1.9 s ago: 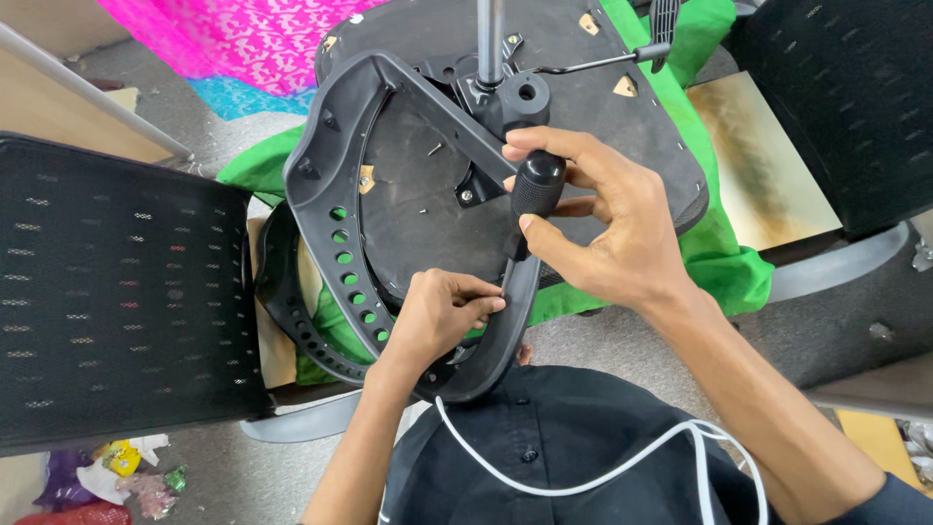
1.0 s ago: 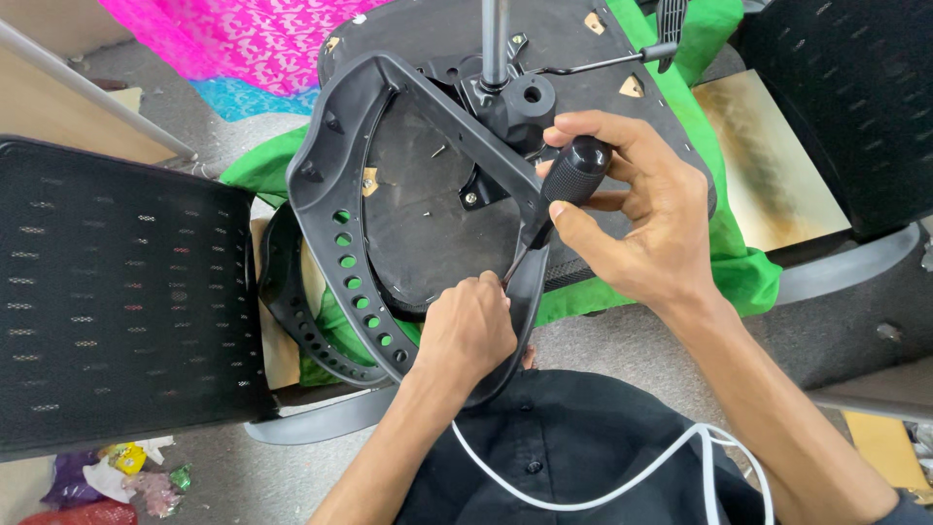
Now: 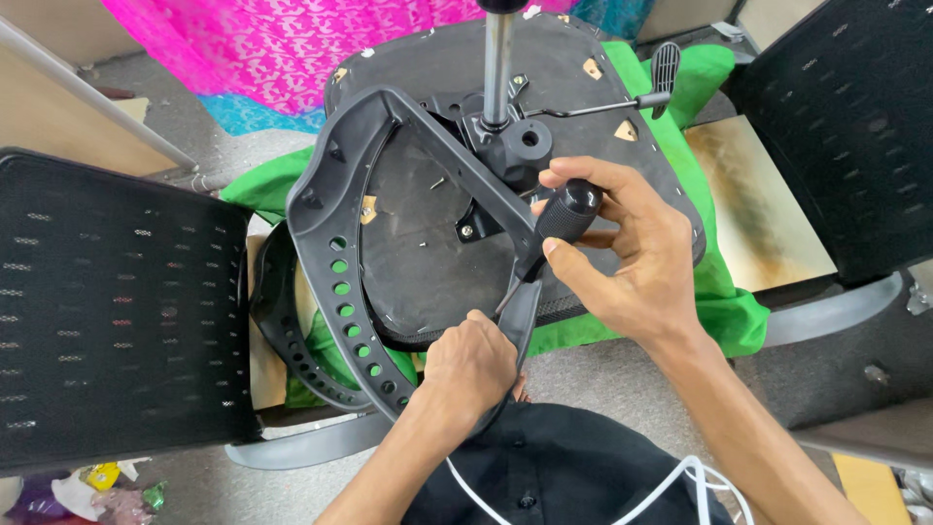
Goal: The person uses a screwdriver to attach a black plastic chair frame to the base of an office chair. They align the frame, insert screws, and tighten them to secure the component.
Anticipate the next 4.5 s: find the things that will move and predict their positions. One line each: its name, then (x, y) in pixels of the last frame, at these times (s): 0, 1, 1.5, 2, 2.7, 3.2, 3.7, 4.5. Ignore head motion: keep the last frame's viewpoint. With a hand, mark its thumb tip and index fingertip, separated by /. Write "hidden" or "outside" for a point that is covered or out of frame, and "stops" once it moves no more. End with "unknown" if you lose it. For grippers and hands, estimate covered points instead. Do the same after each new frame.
black plastic armrest frame: (328, 289) (331, 286) (330, 288) (328, 289) (323, 275) (327, 285) (325, 291) (315, 332)
black-handled screwdriver: (545, 245) (547, 254) (550, 251) (555, 246) (578, 231) (577, 235) (593, 229) (593, 198)
small metal screw: hidden hidden hidden hidden (420, 259) (440, 275) stops
left hand: (505, 344)/(477, 340) (495, 327)/(480, 334) (505, 333)/(490, 337) (494, 334)/(480, 347) (423, 262)/(414, 243) (498, 367)/(460, 377) (517, 356)/(469, 358) (496, 247)/(469, 289)
right hand: (553, 244)/(560, 169) (549, 253)/(557, 179) (556, 250)/(565, 174) (559, 246)/(572, 170) (576, 231)/(626, 173) (576, 237)/(623, 178) (589, 231)/(639, 174) (594, 196)/(654, 130)

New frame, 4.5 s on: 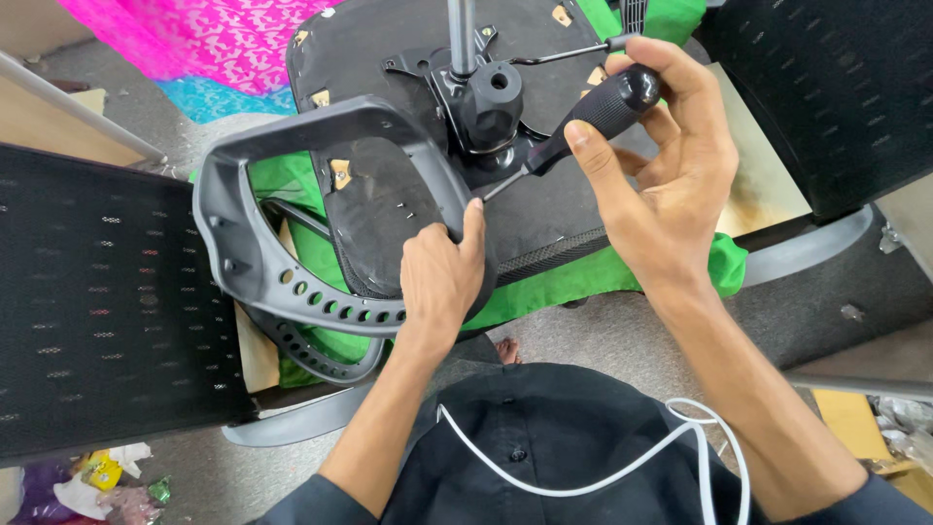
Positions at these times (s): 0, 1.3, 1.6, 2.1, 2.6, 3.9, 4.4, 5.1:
black plastic armrest frame: (299, 303) (315, 329) (328, 335) (330, 335) (331, 335) (362, 326) (369, 320) (396, 337)
black-handled screwdriver: (571, 136) (506, 131) (498, 154) (502, 162) (493, 158) (585, 230) (580, 244) (518, 241)
left hand: (478, 206)/(454, 252) (491, 200)/(484, 222) (511, 211)/(498, 231) (508, 208)/(500, 228) (509, 208)/(496, 229) (521, 252)/(507, 245) (517, 249)/(509, 238) (424, 271)/(430, 273)
right hand: (573, 134)/(630, 55) (483, 118)/(512, 28) (470, 150)/(471, 61) (474, 162)/(481, 73) (483, 165)/(468, 99) (525, 176)/(538, 197) (540, 265)/(556, 226) (501, 261)/(509, 231)

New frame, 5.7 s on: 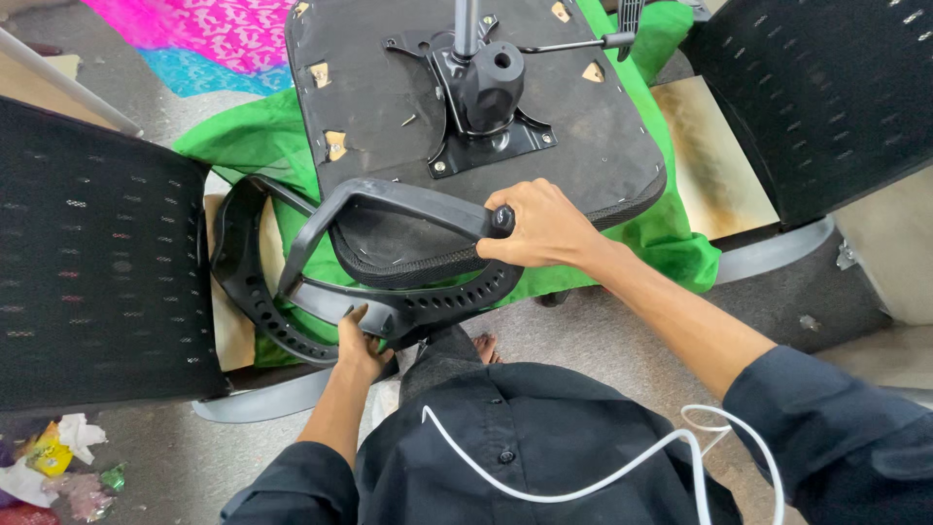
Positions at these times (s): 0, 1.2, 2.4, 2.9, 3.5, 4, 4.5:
black plastic armrest frame: (405, 309) (395, 332) (392, 306) (362, 289) (347, 252) (343, 264) (395, 226)
black-handled screwdriver: (501, 223) (617, 275) (660, 265) (643, 266) (592, 264) (595, 268) (648, 246)
left hand: (363, 307)/(372, 323) (284, 313)/(293, 292) (281, 238)/(293, 233) (274, 160)/(287, 168) (278, 93)/(299, 110) (259, 141)/(275, 146) (297, 85)/(308, 95)
right hand: (486, 246)/(496, 217) (593, 192)/(602, 215) (645, 183)/(655, 207) (592, 190)/(569, 189) (550, 189)/(541, 181) (528, 206)/(540, 189) (616, 184)/(602, 173)

